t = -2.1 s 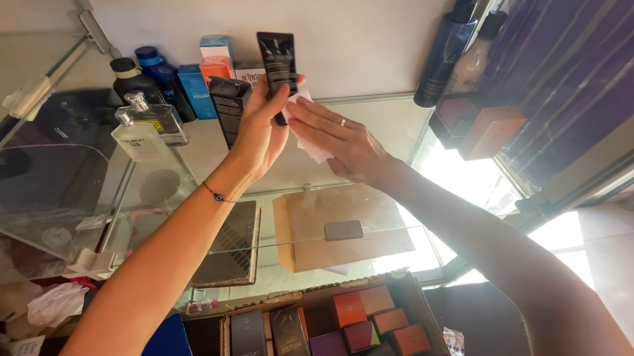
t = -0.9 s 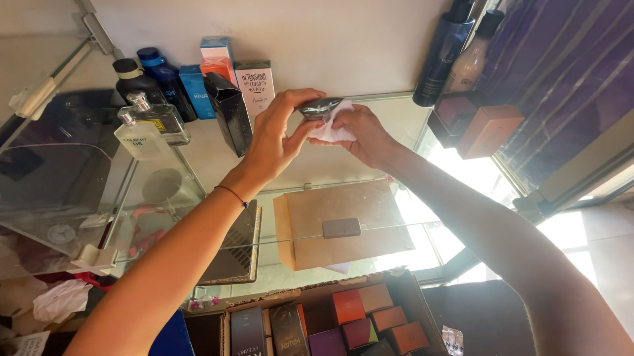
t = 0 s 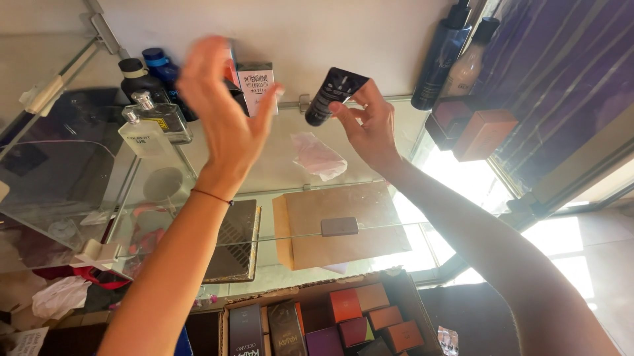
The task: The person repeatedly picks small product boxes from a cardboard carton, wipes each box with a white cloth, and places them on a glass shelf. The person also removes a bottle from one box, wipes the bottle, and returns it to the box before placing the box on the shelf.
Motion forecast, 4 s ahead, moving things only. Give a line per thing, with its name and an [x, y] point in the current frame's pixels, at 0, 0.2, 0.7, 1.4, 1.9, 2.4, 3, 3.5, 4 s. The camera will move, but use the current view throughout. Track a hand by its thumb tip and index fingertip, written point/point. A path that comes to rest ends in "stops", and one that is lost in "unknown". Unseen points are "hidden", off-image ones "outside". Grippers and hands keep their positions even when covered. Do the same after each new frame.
black Homem box: [238, 99] [238, 99] [275, 105] [302, 113] [310, 121] [312, 119] [306, 117] [285, 113] [288, 117]
left hand: [279, 85]/[223, 45] [248, 82]/[217, 64] [282, 108]/[256, 81] [302, 131]/[304, 84] [317, 127]/[316, 89] [317, 127]/[313, 89] [314, 130]/[303, 86] [292, 107]/[266, 76] [294, 111]/[274, 78]
right hand: [333, 102]/[338, 85] [341, 94]/[354, 79] [339, 107]/[361, 84] [326, 125]/[351, 101] [324, 110]/[341, 104] [328, 105]/[326, 101] [314, 122]/[305, 114] [298, 173]/[313, 157] [315, 156]/[304, 150]

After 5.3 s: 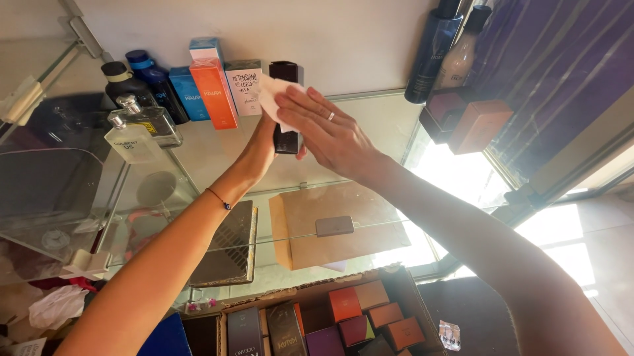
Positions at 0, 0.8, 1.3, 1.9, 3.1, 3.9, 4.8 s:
white cloth: [277, 99] [258, 128] [288, 75] [290, 109] [268, 125] [276, 138] [304, 167]
black Homem box: [287, 107] [273, 85] [289, 115] [279, 95] [283, 86] [263, 80] [285, 97]
left hand: [272, 102]/[310, 106] [246, 83]/[293, 91] [272, 97]/[295, 96] [261, 84]/[286, 85] [258, 78]/[292, 86] [242, 80]/[274, 83] [306, 122]/[270, 89]
right hand: [298, 126]/[278, 114] [289, 147]/[261, 141] [286, 160]/[293, 85] [330, 133]/[289, 115] [307, 136]/[274, 126] [287, 148]/[271, 140] [294, 141]/[314, 124]

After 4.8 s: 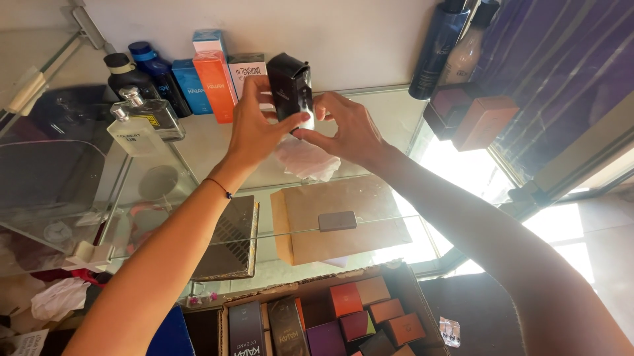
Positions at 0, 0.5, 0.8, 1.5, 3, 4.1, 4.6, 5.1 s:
black Homem box: [291, 91] [316, 87] [289, 83] [276, 79] [259, 72] stops
olive-brown Kaiak box: [286, 327] [286, 327] [286, 327] [286, 327] [286, 327] [286, 327] [286, 327] [269, 285]
left hand: [311, 118]/[275, 83] [304, 141]/[288, 124] [300, 135]/[272, 109] [305, 137]/[269, 102] [296, 141]/[279, 111] [273, 134]/[268, 126] [275, 135]/[270, 130] [276, 135]/[272, 130]
right hand: [299, 136]/[319, 119] [319, 112]/[336, 97] [305, 118]/[313, 105] [296, 110]/[295, 71] [295, 123]/[291, 120] [325, 199]/[334, 152] [298, 285]/[276, 280] [282, 287]/[260, 294]

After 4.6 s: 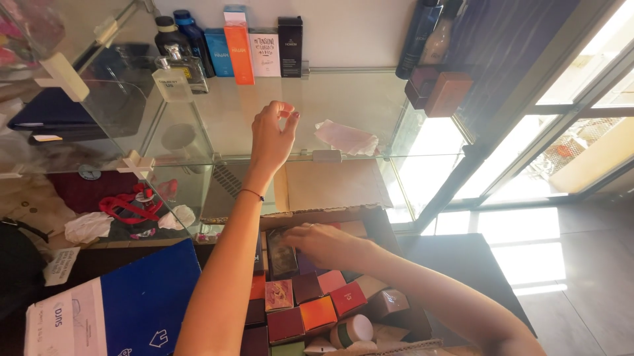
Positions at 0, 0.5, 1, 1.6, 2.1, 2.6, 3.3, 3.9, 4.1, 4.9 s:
white cloth: [347, 137] [347, 137] [345, 133] [344, 129] [355, 121] [295, 83] [292, 82] [318, 82] [291, 79] [295, 81]
olive-brown Kaiak box: [280, 253] [280, 246] [335, 135] [313, 102] [302, 95] [298, 111] [296, 101] [303, 91] [290, 94] [308, 91]
left hand: [296, 114]/[291, 110] [297, 114]/[293, 110] [300, 101]/[330, 130] [299, 101]/[302, 122] [288, 85]/[293, 107] [270, 110]/[286, 107] [251, 106]/[286, 105] [285, 108]/[299, 106] [263, 112]/[286, 113] [278, 112]/[304, 119]
right hand: [306, 252]/[286, 246] [290, 255]/[271, 258] [332, 182]/[329, 135] [334, 203]/[325, 145] [375, 132]/[347, 123] [307, 117]/[280, 99] [312, 117]/[276, 105] [324, 104]/[309, 85] [305, 125]/[281, 111] [308, 129]/[282, 106]

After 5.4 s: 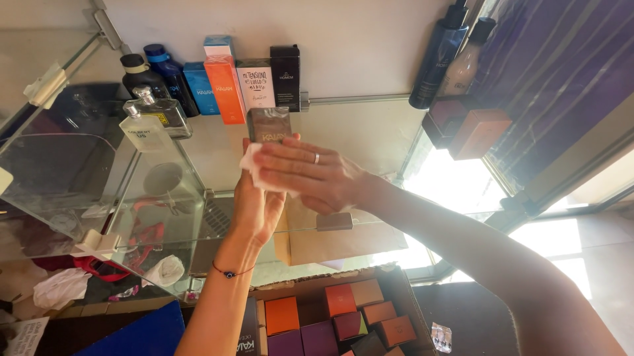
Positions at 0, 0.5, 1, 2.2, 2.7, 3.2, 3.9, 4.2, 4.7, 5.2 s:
white cloth: [258, 166] [287, 174] [271, 177] [306, 95] [306, 95] [305, 94] [304, 93] [303, 95] [313, 146] [342, 163]
olive-brown Kaiak box: [270, 138] [262, 138] [280, 142] [201, 123] [205, 102] [209, 91] [209, 86] [200, 90] stops
left hand: [247, 146]/[283, 137] [236, 145]/[280, 146] [254, 144]/[283, 149] [201, 128]/[183, 102] [200, 117]/[185, 82] [196, 98]/[189, 67] [188, 88]/[187, 49] [238, 120]/[236, 81] [272, 135]/[262, 119] [275, 137]/[279, 132]
right hand: [299, 188]/[259, 178] [283, 200]/[260, 197] [291, 197]/[262, 190] [324, 117]/[305, 86] [327, 115]/[303, 88] [325, 116]/[300, 89] [327, 114]/[303, 86] [322, 110]/[300, 89] [308, 170]/[309, 141] [291, 273]/[280, 258]

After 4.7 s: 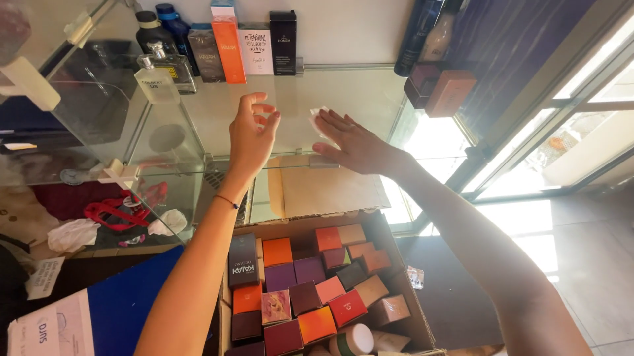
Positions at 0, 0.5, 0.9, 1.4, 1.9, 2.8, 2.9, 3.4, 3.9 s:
white cloth: [321, 121] [350, 136] [350, 136] [350, 136] [350, 136] [350, 136] [352, 141] [353, 177] [316, 74]
dark blue Kaiak Oceano box: [243, 259] [243, 259] [244, 268] [248, 268] [270, 257] [298, 115] [307, 107] [335, 98] [314, 102]
left hand: [275, 113]/[265, 97] [278, 115]/[281, 110] [280, 115]/[285, 117] [281, 117]/[287, 118] [285, 120]/[288, 115] [303, 122]/[304, 114] [314, 107]/[316, 101] [326, 81]/[340, 108] [298, 80]/[318, 98]
right hand: [311, 148]/[311, 120] [293, 249]/[282, 235] [245, 298]/[239, 236] [253, 292]/[241, 250] [278, 246]/[260, 229] [327, 205]/[319, 159] [335, 203]/[327, 158] [357, 214]/[338, 193] [325, 105]/[301, 95]

